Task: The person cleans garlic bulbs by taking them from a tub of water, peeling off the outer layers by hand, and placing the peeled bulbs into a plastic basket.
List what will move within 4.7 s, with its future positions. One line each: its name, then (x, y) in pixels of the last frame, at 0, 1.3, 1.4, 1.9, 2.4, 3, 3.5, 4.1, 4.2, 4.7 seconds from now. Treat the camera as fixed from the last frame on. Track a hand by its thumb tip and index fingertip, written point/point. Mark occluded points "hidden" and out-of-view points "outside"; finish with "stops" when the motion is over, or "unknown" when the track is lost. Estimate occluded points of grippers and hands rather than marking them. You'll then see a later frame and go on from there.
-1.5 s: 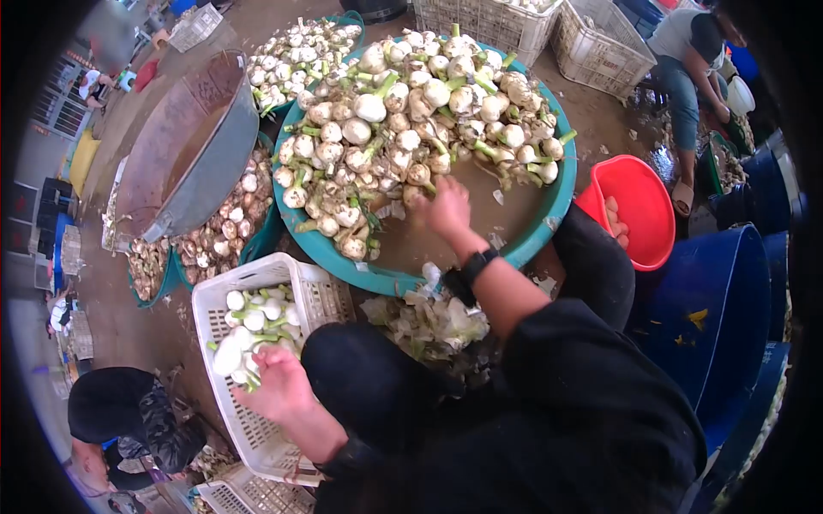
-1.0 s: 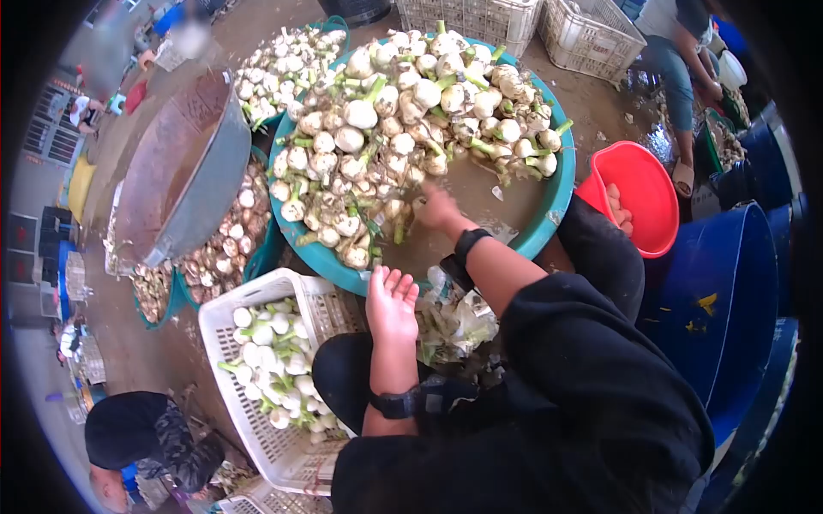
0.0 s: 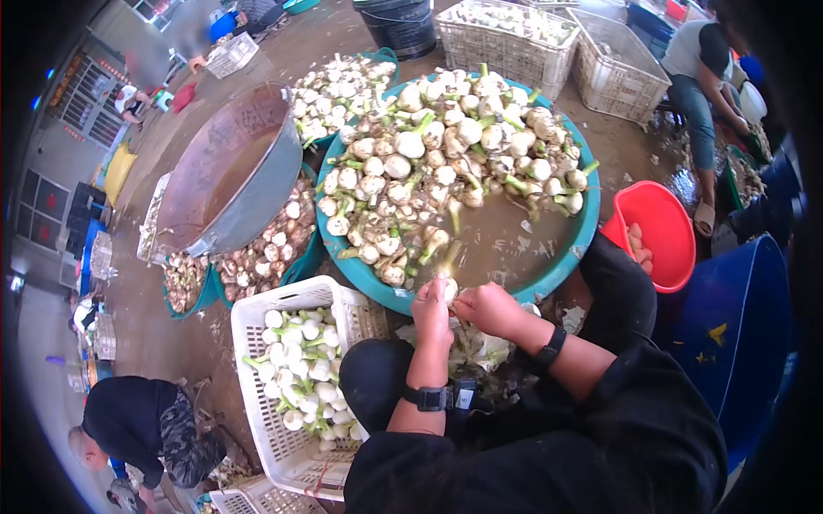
garlic bulb: (446, 289) (409, 295) (411, 297) (447, 304) (441, 307) (470, 311) (409, 312) (684, 223) (677, 230) hidden
garlic bulb: hidden (446, 279) (446, 279) (446, 279) (446, 279) (446, 279) (446, 279) (490, 259) (486, 259) (441, 308)
left hand: (437, 272)/(444, 277) (394, 288)/(409, 286) (396, 288)/(409, 285) (441, 287)/(450, 284) (437, 290)/(444, 286) (477, 318)/(476, 289) (399, 300)/(416, 302) (434, 285)/(440, 286) stops
right hand: (459, 303)/(466, 310) (548, 288)/(529, 285) (496, 337)/(500, 326) (460, 316)/(451, 279) (464, 317)/(469, 324) (482, 290)/(480, 297) (550, 287)/(532, 290) (490, 269)/(506, 269) (486, 272)/(498, 271) (465, 321)/(470, 319)

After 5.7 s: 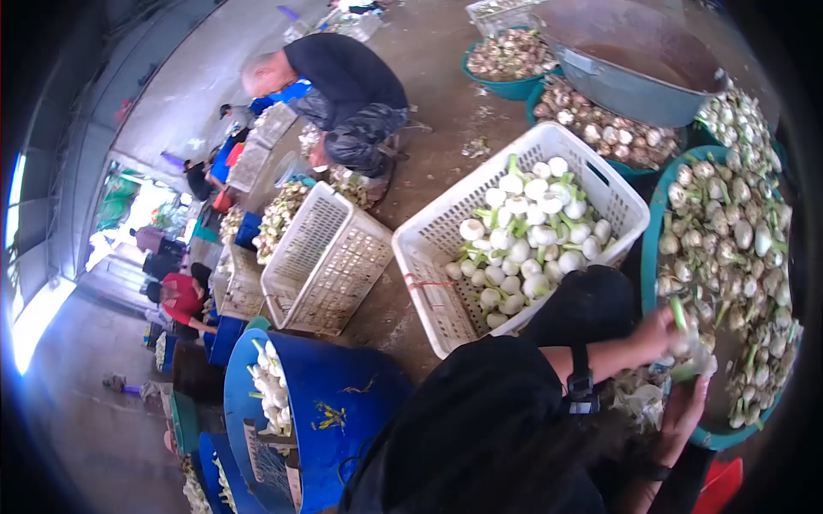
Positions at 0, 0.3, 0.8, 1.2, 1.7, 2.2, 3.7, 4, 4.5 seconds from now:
garlic bulb: (680, 339) (662, 289) hidden hidden hidden hidden hidden hidden hidden
garlic bulb: (684, 346) (684, 346) (669, 335) (697, 330) (677, 340) (677, 363) (661, 317) (670, 328) (663, 317)
left hand: (680, 334)/(682, 333) (668, 263)/(676, 271) (668, 266)/(669, 280) (698, 332)/(696, 329) (688, 317)/(690, 332) (675, 378)/(701, 356) (673, 296)/(681, 313) (675, 297)/(679, 310) (673, 291)/(677, 303)
right hand: (701, 376)/(698, 358) (733, 436)/(741, 412) (675, 328)/(683, 331) (700, 351)/(700, 343) (672, 366)/(673, 373) (689, 365)/(678, 370) (648, 377)/(651, 372) (680, 354)/(670, 357) (691, 373)/(682, 371)

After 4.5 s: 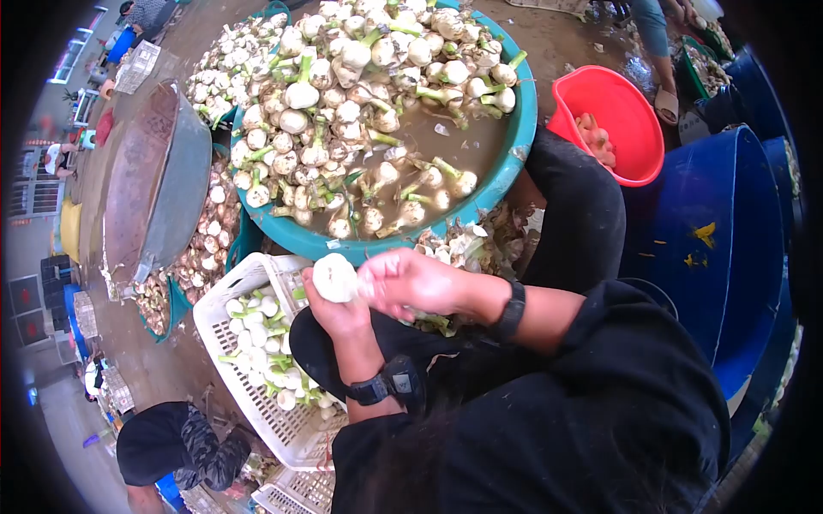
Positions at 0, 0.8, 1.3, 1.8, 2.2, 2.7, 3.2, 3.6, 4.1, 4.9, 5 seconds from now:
garlic bulb: (464, 182) (446, 171) (360, 241) (392, 251) (352, 245) (358, 263) (345, 243) (320, 273) (235, 349) hidden hidden
garlic bulb: hidden hidden hidden hidden (423, 197) (423, 197) (423, 197) (423, 197) (439, 192) (370, 268) (371, 266)
left hand: (304, 270)/(317, 266) (289, 266)/(288, 258) (353, 231)/(360, 226) (398, 268)/(390, 226) (332, 254)/(346, 245) (340, 245)/(354, 238) (350, 258)/(344, 272) (290, 274)/(311, 285) (233, 373)/(257, 348) (355, 237)/(369, 242) (359, 237)/(372, 233)
right hand: (364, 287)/(364, 297) (443, 172)/(441, 152) (400, 255)/(406, 251) (404, 224)/(402, 237) (447, 220)/(432, 224) (390, 243)/(386, 246) (377, 249)/(386, 249) (430, 257)/(450, 256) (431, 187)/(441, 179) (390, 263)/(395, 269) (385, 258)/(391, 270)

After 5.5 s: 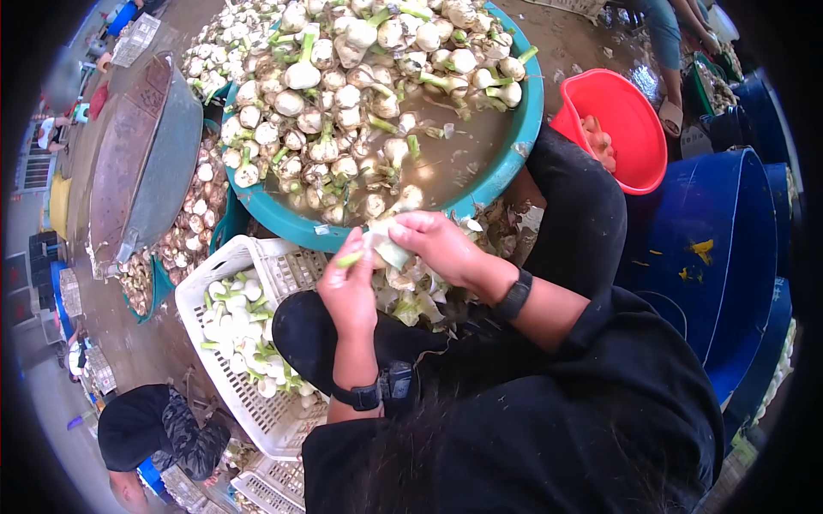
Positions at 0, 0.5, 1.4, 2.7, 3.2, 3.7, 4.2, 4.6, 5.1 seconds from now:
garlic bulb: (382, 239) (336, 250) hidden hidden hidden hidden hidden hidden hidden
garlic bulb: (411, 197) (411, 197) (357, 223) (316, 240) (331, 252) hidden hidden hidden hidden
garlic bulb: hidden hidden hidden (428, 189) (428, 189) (429, 186) (362, 234) (375, 249) (376, 256)
left hand: (367, 251)/(356, 232) (311, 250)/(329, 246) (339, 201)/(347, 199) (297, 253)/(310, 252) (309, 266)/(312, 271) (252, 306)/(270, 296) (349, 222)/(345, 215) (377, 228)/(366, 215) (379, 239)/(368, 223)
right hand: (388, 231)/(382, 240) (400, 246)/(417, 246) (377, 200)/(374, 183) (440, 241)/(440, 238) (401, 248)/(414, 248) (421, 197)/(421, 193) (388, 254)/(399, 246) (397, 243)/(398, 239) (402, 263)/(411, 257)

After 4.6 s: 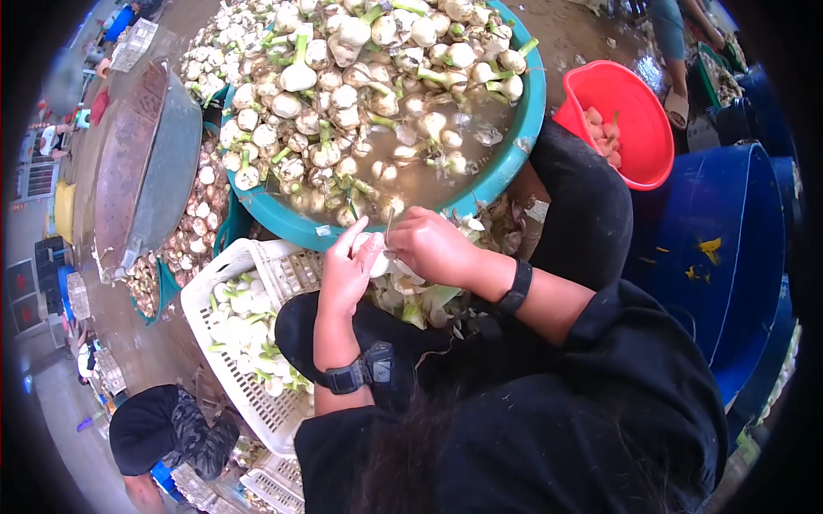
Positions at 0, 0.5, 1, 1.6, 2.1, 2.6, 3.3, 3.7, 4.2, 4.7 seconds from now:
garlic bulb: (372, 254) (373, 261) (386, 257) (356, 253) (229, 340) hidden hidden hidden hidden hidden
garlic bulb: hidden (392, 208) (392, 208) (392, 208) (392, 208) (369, 219) (363, 256) (376, 252) (300, 227) (320, 205)
left hand: (375, 231)/(365, 217) (377, 242)/(367, 225) (384, 250)/(375, 224) (337, 254)/(336, 239) (221, 353)/(235, 329) (357, 224)/(353, 215) (334, 241)/(354, 223) (387, 266)/(384, 233) (292, 266)/(307, 261) (307, 187)/(314, 185)
right hand: (396, 246)/(397, 242) (402, 266)/(411, 259) (397, 247)/(407, 264) (399, 246)/(386, 250) (454, 245)/(451, 238) (374, 214)/(389, 230) (383, 241)/(385, 259) (394, 228)/(391, 240) (467, 210)/(443, 214) (413, 267)/(416, 250)

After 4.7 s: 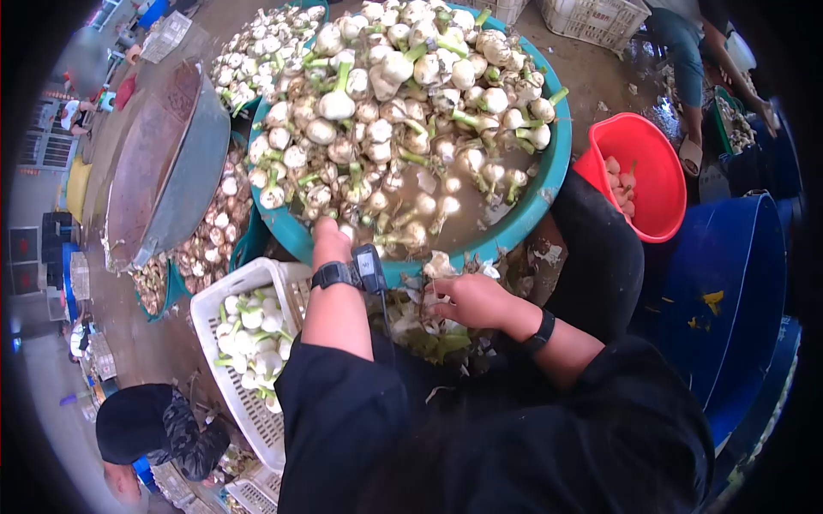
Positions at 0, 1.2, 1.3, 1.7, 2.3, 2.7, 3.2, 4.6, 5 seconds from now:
garlic bulb: (342, 233) (421, 267) (405, 266) (286, 317) hidden hidden hidden hidden hidden
garlic bulb: hidden hidden hidden hidden (401, 257) (395, 267) (413, 284) (366, 295) hidden
left hand: (331, 213)/(338, 212) (421, 303)/(431, 299) (401, 285)/(397, 281) (269, 327)/(265, 316) (389, 231)/(397, 230) (388, 244)/(400, 243) (417, 276)/(412, 247) (347, 279)/(364, 280) (220, 367)/(213, 357)
right hand: (435, 308)/(439, 292) (446, 257)/(447, 255) (456, 274)/(458, 274) (437, 221)/(434, 233) (419, 266)/(431, 272) (425, 273)/(430, 279) (431, 269)/(436, 275) (393, 318)/(395, 301) (407, 232)/(424, 220)

